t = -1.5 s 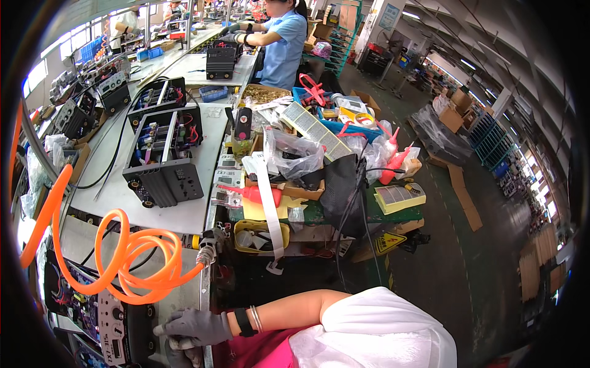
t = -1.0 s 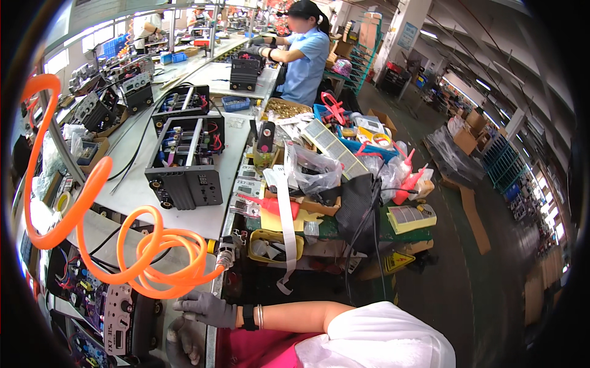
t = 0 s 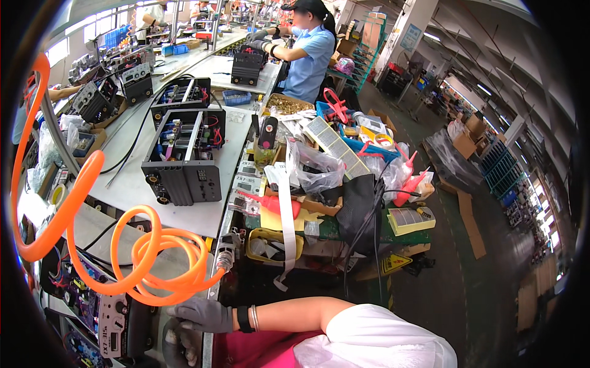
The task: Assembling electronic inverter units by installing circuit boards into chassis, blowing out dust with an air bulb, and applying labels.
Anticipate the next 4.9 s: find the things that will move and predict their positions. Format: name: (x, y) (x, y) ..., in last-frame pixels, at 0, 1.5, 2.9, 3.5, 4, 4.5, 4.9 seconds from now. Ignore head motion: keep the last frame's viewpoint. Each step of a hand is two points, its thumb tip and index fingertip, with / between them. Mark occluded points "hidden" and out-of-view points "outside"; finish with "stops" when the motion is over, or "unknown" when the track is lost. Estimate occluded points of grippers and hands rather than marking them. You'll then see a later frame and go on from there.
left hand: (168, 332)/(180, 319) (169, 331)/(185, 330) outside outside outside outside outside
right hand: (185, 325)/(169, 310) (185, 319)/(173, 312) (130, 313)/(117, 316) (129, 315)/(116, 315) (129, 318)/(98, 296) outside outside

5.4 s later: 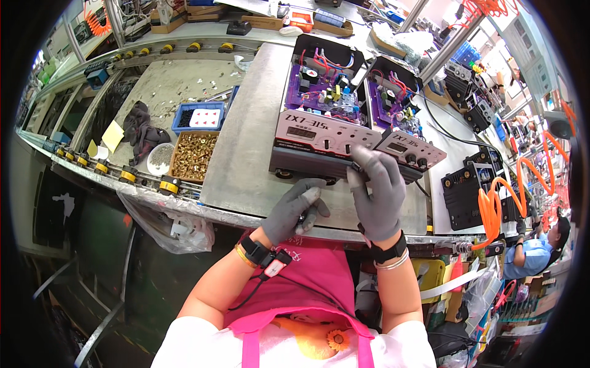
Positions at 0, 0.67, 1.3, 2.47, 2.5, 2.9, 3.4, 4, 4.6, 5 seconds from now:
black control knob: (356, 166) (347, 155) hidden (347, 149) stops
black control knob: (303, 216) (302, 213) hidden (307, 209) (307, 212) (339, 174) (337, 144) hidden hidden (318, 146)
left hand: (313, 187)/(325, 187) (311, 189)/(317, 179) (318, 194)/(320, 181) (293, 176)/(318, 179) (293, 178)/(318, 180) (294, 175)/(317, 176) (302, 185)/(318, 173) (307, 186)/(319, 179) (311, 186)/(319, 178) (309, 191)/(318, 180)
right hand: (353, 171)/(354, 161) (350, 159)/(348, 143) (348, 161)/(343, 147) (315, 216)/(317, 193) (306, 224)/(304, 205) (334, 189)/(329, 175) (330, 150)/(330, 131) (327, 157)/(320, 143) (323, 159)/(323, 153) (323, 153)/(332, 118)

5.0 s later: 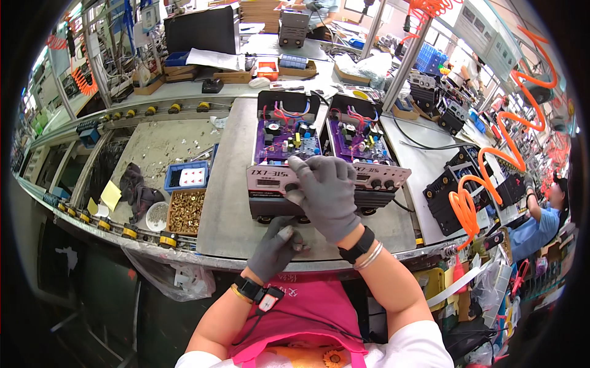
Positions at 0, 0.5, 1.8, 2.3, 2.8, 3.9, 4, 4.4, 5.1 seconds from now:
inverter with pink front panel: (284, 150) (284, 150) (162, 142) (123, 145) (123, 145) (126, 153) (123, 151) (96, 155) (45, 154)
inverter with pink front panel: (361, 150) (361, 150) (225, 138) (171, 137) (171, 137) (174, 140) (168, 140) (130, 142) (52, 148)
gray conveyor pallet: (300, 201) (300, 201) (228, 183) (196, 182) (196, 182) (189, 189) (182, 185) (146, 173) (59, 163)
black control knob: (375, 184) (375, 184) (210, 164) hidden hidden (154, 159) (149, 158) hidden hidden
black control knob: (311, 186) (311, 186) (186, 151) hidden hidden (120, 161) (113, 164) hidden hidden
black control knob: (291, 188) (274, 188) (161, 159) hidden hidden (111, 163) (106, 164) hidden hidden
pair of black power cables: hidden (397, 156) (397, 156) (301, 156) (292, 51) (207, 127) (201, 129) (162, 128) (69, 129)
left hand: (289, 228)/(297, 217) (293, 218)/(296, 209) (329, 181)/(335, 153) (305, 157)/(316, 143) (253, 74)/(254, 78) (254, 231)/(231, 214) (250, 230)/(227, 212) (195, 224)/(177, 208) (248, 239)/(235, 223)
right hand: (292, 194)/(292, 162) (394, 194)/(406, 185) (268, 220)/(266, 203) (297, 206)/(290, 201) (303, 208)/(295, 205) (307, 209)/(300, 208) (307, 210)/(301, 210) (310, 212)/(304, 212) (348, 186)/(346, 182)

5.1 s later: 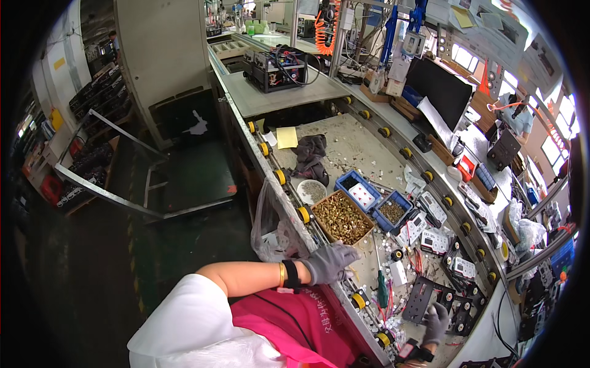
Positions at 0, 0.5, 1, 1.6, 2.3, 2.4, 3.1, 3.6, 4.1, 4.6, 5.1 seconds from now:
light gray conveyor pallet: (493, 336) (493, 336) (490, 344) (436, 316) (396, 228) stops
open black inverter chassis: hidden hidden outside (440, 305) (364, 196) (361, 200) (375, 248) (408, 302) (411, 309) (403, 306) (411, 311)
open black inverter chassis: hidden hidden hidden (496, 323) (450, 244) (449, 242) (458, 235) (452, 245) stops
pair of black power cables: (501, 331) (501, 331) (501, 331) (501, 331) (501, 331) (501, 331) (501, 331) (501, 331) (473, 246) (418, 352) (303, 358)
left hand: (353, 274)/(357, 255) (358, 277)/(363, 257) (355, 280)/(360, 264) (352, 263)/(360, 240) (339, 161)/(349, 144) (331, 166)/(344, 149) (343, 216)/(360, 189) (387, 278)/(389, 245) (383, 288)/(393, 247) (387, 276)/(395, 239) (390, 297)/(414, 265)
right hand: (435, 311)/(437, 307) (456, 363)/(468, 360) (451, 361)/(457, 359) (367, 253)/(373, 247) (449, 258)/(459, 242) (448, 246)/(456, 235) (461, 235)/(463, 232) (453, 258)/(451, 250) (477, 257)/(486, 250) outside/(420, 349) outside

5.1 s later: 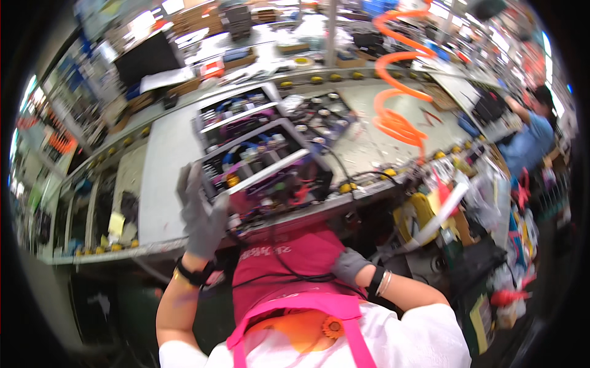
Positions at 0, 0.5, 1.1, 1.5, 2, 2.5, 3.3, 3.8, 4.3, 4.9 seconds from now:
red squeeze bottle: hidden (447, 194) (437, 197) (439, 201) (501, 206) (317, 135) (218, 88) (217, 92) (316, 83) (304, 96)
pair of black power cables: (318, 276) (322, 271) (309, 266) stops
left hand: (226, 195)/(201, 167) (280, 292)/(277, 273) (232, 248)/(223, 234) (182, 228)/(179, 222) (190, 207)/(187, 204) (209, 217)/(204, 205) (268, 260)/(259, 250) (259, 282)/(259, 283) (228, 278)/(226, 284) (197, 183)/(200, 181)
right hand: (339, 275)/(335, 268) (462, 172)/(461, 164) (442, 204)/(445, 204) (438, 210)/(449, 202) (510, 222)/(522, 212) (311, 147)/(330, 90) (212, 89)/(212, 73) (211, 95)/(209, 78) (323, 74)/(326, 61) (307, 89)/(311, 76)

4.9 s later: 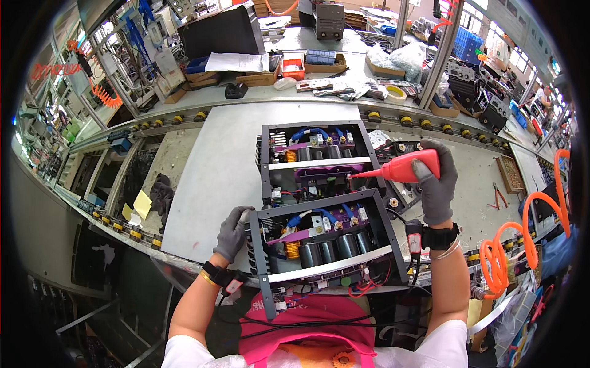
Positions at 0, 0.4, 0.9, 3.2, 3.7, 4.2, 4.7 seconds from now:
open black inverter chassis: (318, 163) (318, 163) (307, 161) (314, 152) (312, 139) stops
red squeeze bottle: (408, 167) (413, 166) (309, 170) (374, 107) (311, 113) (305, 118) (319, 122)
left hand: (246, 212)/(251, 208) (256, 202)/(260, 201) (268, 195)/(274, 199) (268, 174)/(267, 170) (263, 129)/(270, 141) (264, 128)/(271, 141) (268, 126)/(271, 144)
right hand: (417, 163)/(424, 144) (420, 161)/(427, 141) (309, 177)/(303, 140) (375, 105)/(391, 68) (304, 121)/(308, 93) (298, 126)/(302, 99) (316, 128)/(323, 97)

